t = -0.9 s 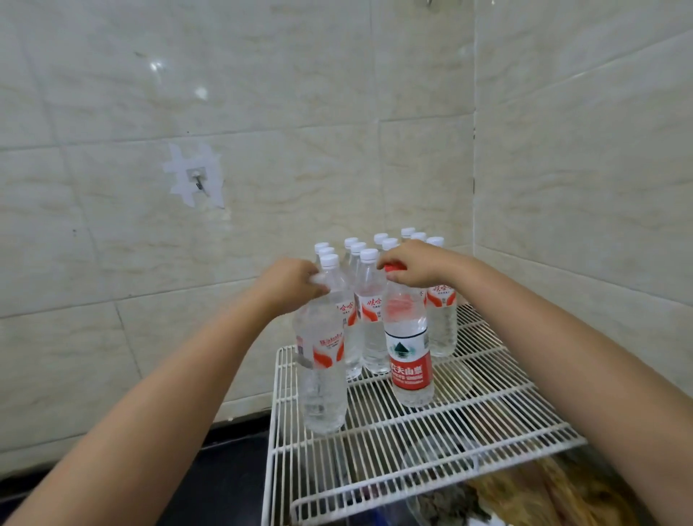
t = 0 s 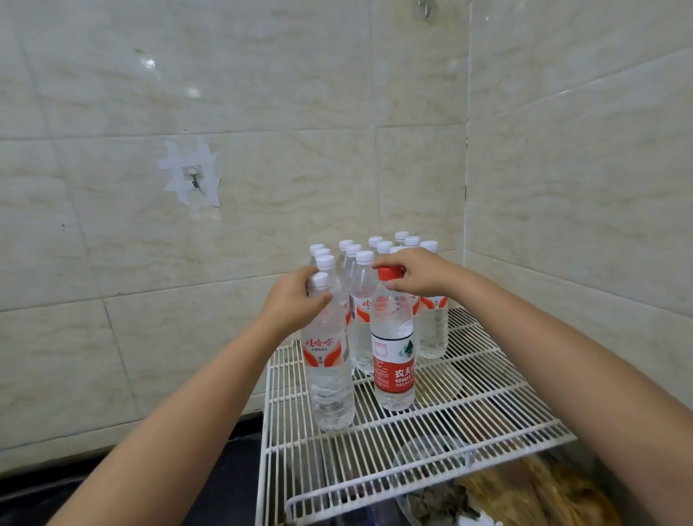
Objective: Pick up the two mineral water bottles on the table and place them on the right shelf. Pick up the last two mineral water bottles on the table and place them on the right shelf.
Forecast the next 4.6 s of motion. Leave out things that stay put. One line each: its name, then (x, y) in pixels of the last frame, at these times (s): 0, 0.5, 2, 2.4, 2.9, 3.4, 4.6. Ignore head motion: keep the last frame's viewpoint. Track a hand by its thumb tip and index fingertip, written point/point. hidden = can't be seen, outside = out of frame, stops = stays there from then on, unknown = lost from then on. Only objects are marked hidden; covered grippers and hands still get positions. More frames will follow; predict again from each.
white-capped water bottle: (327, 356) (340, 337) hidden hidden hidden hidden hidden
red-capped water bottle: (393, 342) (381, 331) hidden hidden hidden hidden hidden
left hand: (330, 288)/(322, 271) (341, 274)/(320, 257) outside unknown
right hand: (385, 282)/(367, 262) (369, 269)/(371, 266) outside unknown

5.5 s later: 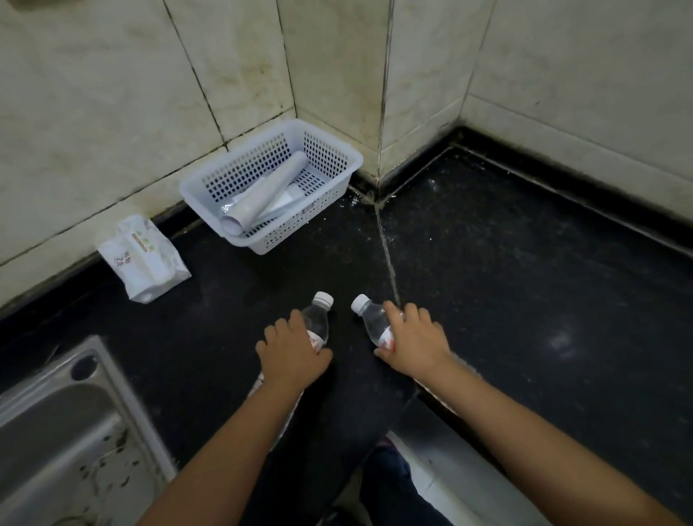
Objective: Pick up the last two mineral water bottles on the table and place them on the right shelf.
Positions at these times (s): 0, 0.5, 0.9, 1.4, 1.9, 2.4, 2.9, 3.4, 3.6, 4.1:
white-capped water bottle: (290, 365) (368, 386) outside hidden hidden hidden hidden hidden hidden hidden
white-capped water bottle: (412, 349) (526, 449) hidden hidden hidden hidden hidden hidden hidden hidden
left hand: (326, 343)/(292, 306) (391, 416)/(369, 355) outside unknown
right hand: (372, 345)/(384, 294) (495, 414)/(564, 361) unknown

